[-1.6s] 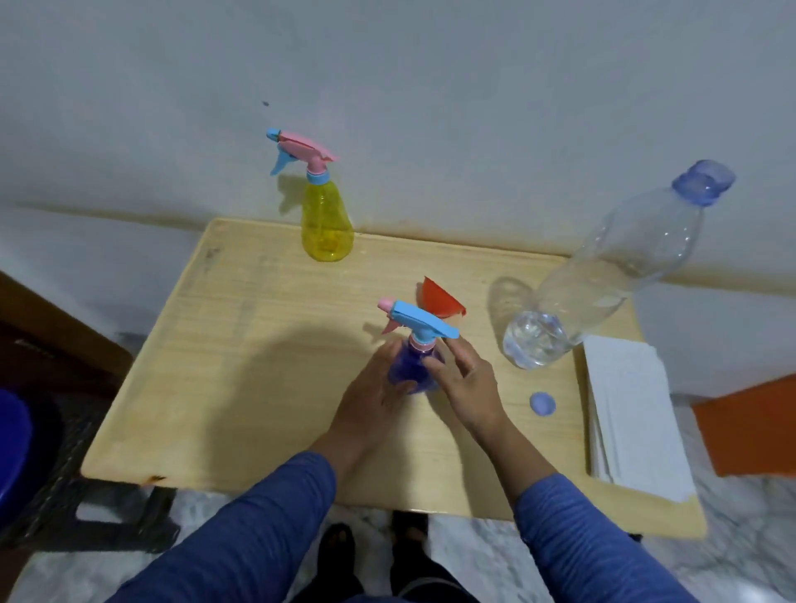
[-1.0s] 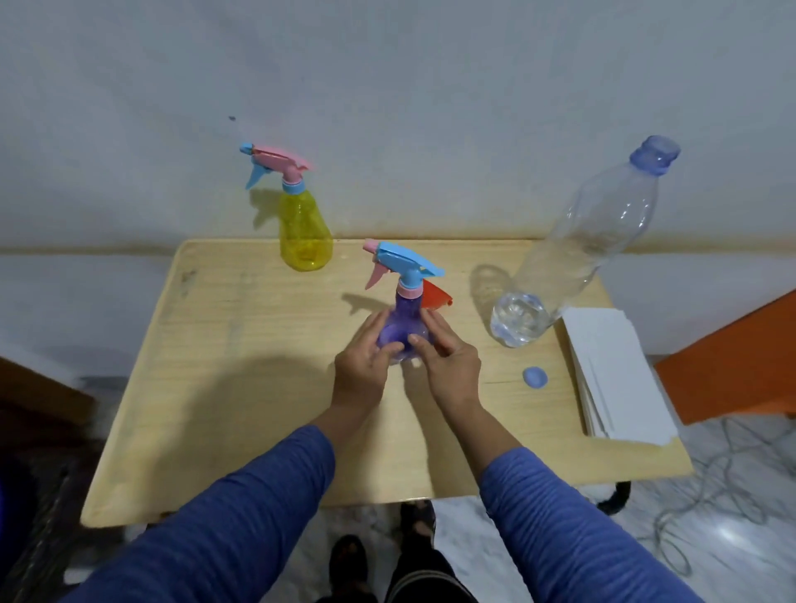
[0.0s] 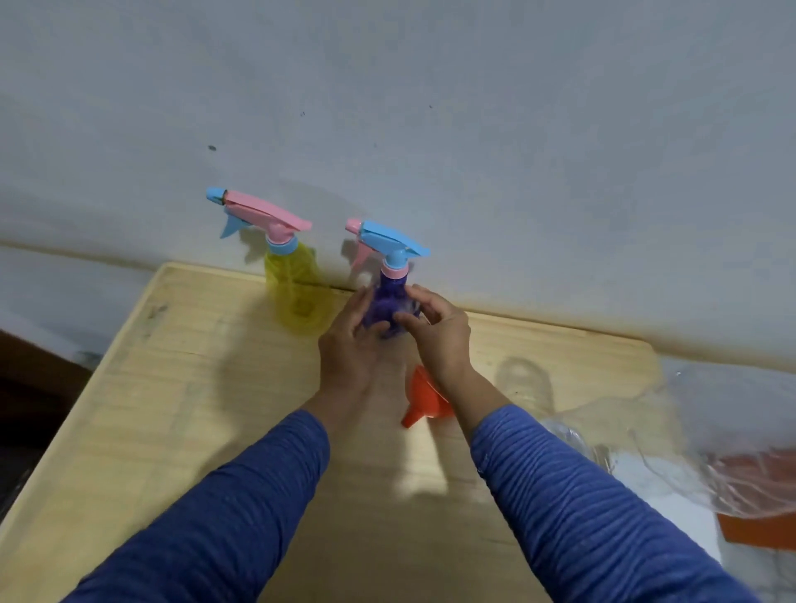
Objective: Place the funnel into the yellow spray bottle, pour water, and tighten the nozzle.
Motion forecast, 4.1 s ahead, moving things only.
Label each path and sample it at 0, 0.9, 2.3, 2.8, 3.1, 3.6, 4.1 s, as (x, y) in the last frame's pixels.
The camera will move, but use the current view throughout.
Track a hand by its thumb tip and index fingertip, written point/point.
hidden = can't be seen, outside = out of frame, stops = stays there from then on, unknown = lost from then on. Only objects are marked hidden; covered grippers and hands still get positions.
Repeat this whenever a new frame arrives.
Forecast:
yellow spray bottle: (298, 293) (298, 293) (292, 291) (321, 414) (403, 517) (416, 517) (418, 504)
pink spray nozzle with blue trigger: (264, 215) (264, 215) (268, 215) (313, 344) (423, 485) (447, 515) (458, 520)
left hand: (384, 317)/(369, 283) (365, 332)/(352, 314) (283, 286)/(270, 250) (329, 432)/(303, 375) (420, 549)/(396, 499) (438, 565)/(416, 499) (439, 553)/(417, 494)
right hand: (397, 318)/(407, 289) (398, 327)/(417, 318) (280, 267)/(287, 208) (322, 395)/(339, 341) (424, 526)/(463, 499) (424, 541)/(462, 517) (430, 524)/(458, 501)

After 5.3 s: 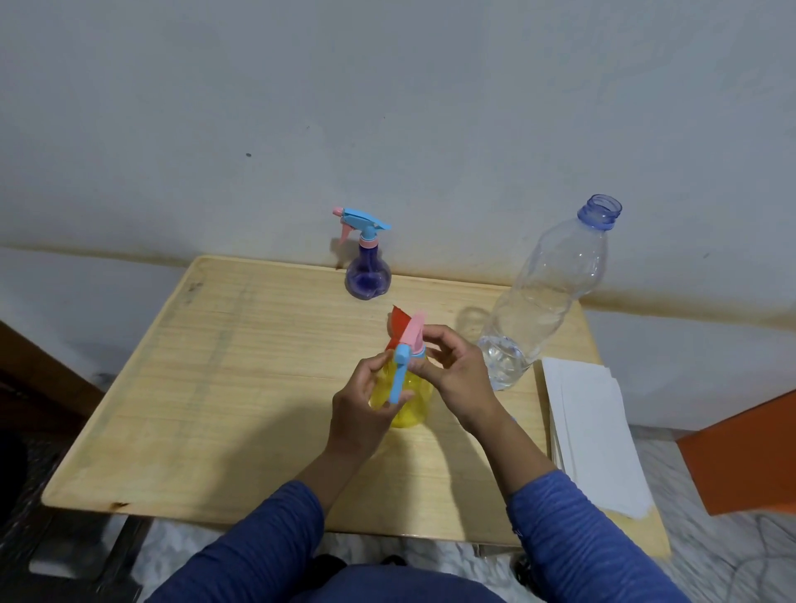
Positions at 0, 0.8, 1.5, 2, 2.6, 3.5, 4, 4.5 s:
pink spray nozzle with blue trigger: (410, 338) (411, 333) (456, 171) (470, 352) (462, 404) stops
red funnel: (398, 324) (398, 324) (398, 324) (398, 324) (398, 324) (404, 326) (424, 280) (431, 316)
right hand: (403, 361)/(406, 334) (406, 356)/(405, 324) (450, 213)/(475, 184) (463, 377)/(486, 365) (457, 428)/(478, 413) (411, 332)/(413, 316) (442, 295)/(444, 272) (448, 343)/(443, 322)

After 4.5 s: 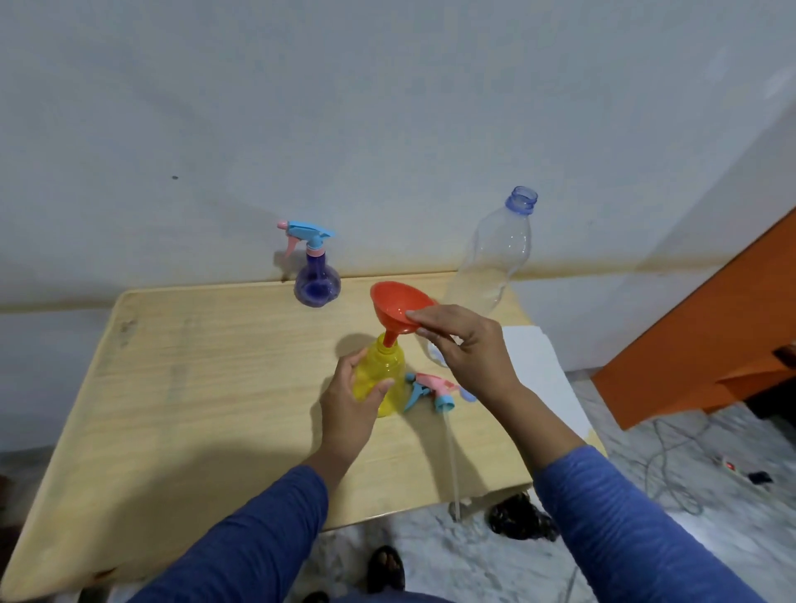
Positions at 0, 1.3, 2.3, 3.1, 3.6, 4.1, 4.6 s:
red funnel: (400, 308) (388, 326) stops
large clear plastic water bottle: (488, 266) (478, 260) (501, 269) (506, 247) (503, 246) (489, 262) (474, 262)
right hand: (421, 328)/(414, 311) (448, 268)/(522, 215) (486, 297)/(445, 263) (496, 278)/(436, 264) (489, 278)/(436, 265) (476, 289)/(436, 256) (451, 274)/(496, 203)

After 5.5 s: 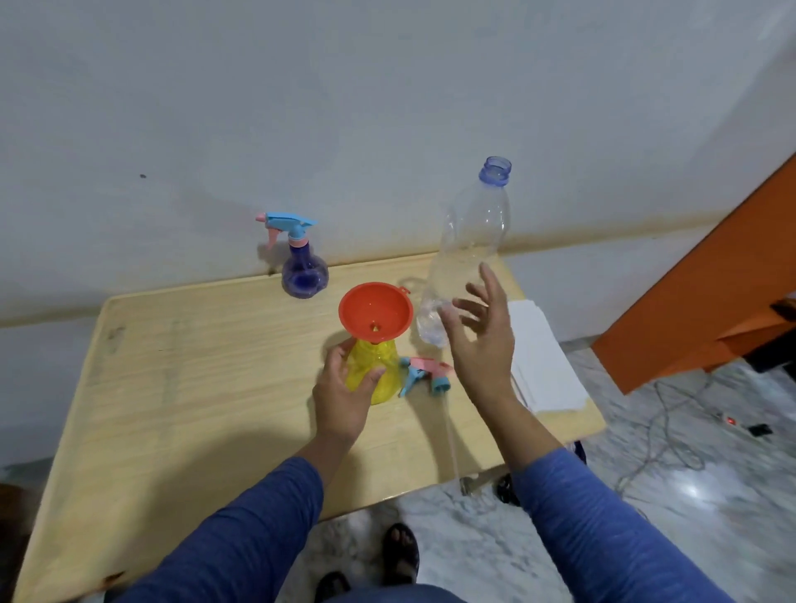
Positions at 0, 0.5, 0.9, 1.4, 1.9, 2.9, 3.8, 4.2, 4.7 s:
pink spray nozzle with blue trigger: (428, 368) (428, 368) (428, 368) (428, 368) (428, 368) (428, 368) (428, 360) (444, 221) (416, 150)
red funnel: (376, 312) (373, 312) (373, 313) (369, 309) (357, 289) (353, 305) (341, 315) stops
right hand: (443, 304)/(487, 262) (393, 333)/(395, 299) (385, 348)/(388, 317) (389, 332)/(390, 315) (389, 294)/(389, 285) (372, 307)/(367, 300) (435, 368)/(443, 344) (455, 252)/(463, 210) (414, 186)/(461, 121)

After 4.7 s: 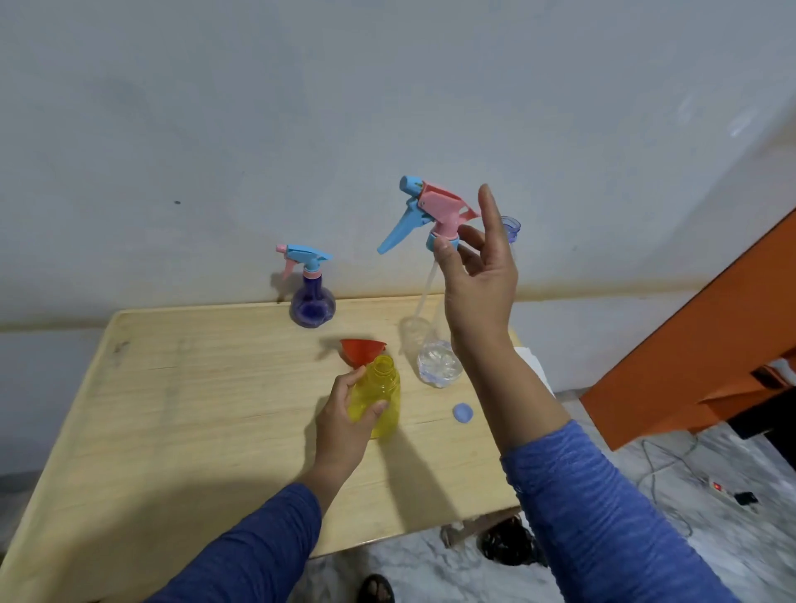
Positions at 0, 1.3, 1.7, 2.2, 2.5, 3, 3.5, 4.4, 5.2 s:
pink spray nozzle with blue trigger: (440, 206) (385, 343) (381, 355) (382, 344) (380, 344) (378, 345) (377, 344) (379, 342) (377, 336)
right hand: (438, 238)/(483, 187) (381, 363)/(395, 316) (384, 368)/(382, 328) (380, 363)/(387, 318) (375, 368)/(380, 324) (363, 372)/(378, 318) (366, 369)/(385, 312) (358, 368)/(383, 309) (375, 371)/(393, 317)

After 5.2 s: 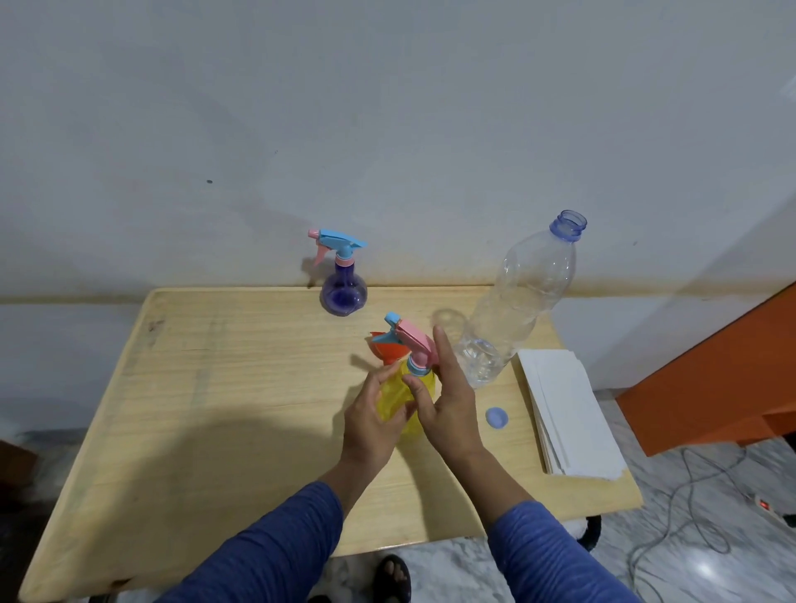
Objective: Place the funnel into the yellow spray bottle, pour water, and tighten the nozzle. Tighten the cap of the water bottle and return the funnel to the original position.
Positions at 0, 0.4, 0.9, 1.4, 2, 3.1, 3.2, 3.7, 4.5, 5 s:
yellow spray bottle: (405, 398) (399, 401) (393, 412) (406, 413) (412, 399) (379, 390) (376, 385) (383, 394) (273, 300) (256, 274)
pink spray nozzle with blue trigger: (413, 338) (405, 328) (398, 315) (363, 313) (347, 329) (368, 307) (378, 314) (377, 351) (269, 243) (254, 225)
left hand: (414, 406)/(403, 364) (406, 404)/(390, 360) (398, 403)/(375, 370) (273, 437)/(256, 438) (276, 445)/(258, 437) (282, 433)/(264, 428) (313, 415)/(297, 398) (393, 404)/(366, 370) (277, 310)/(248, 275) (258, 285)/(235, 260)
right hand: (407, 374)/(432, 320) (391, 360)/(451, 296) (363, 346)/(364, 324) (357, 348)/(331, 333) (339, 349)/(327, 361) (348, 332)/(330, 323) (356, 339)/(337, 321) (382, 392)/(383, 356) (279, 303)/(297, 268) (258, 279)/(276, 251)

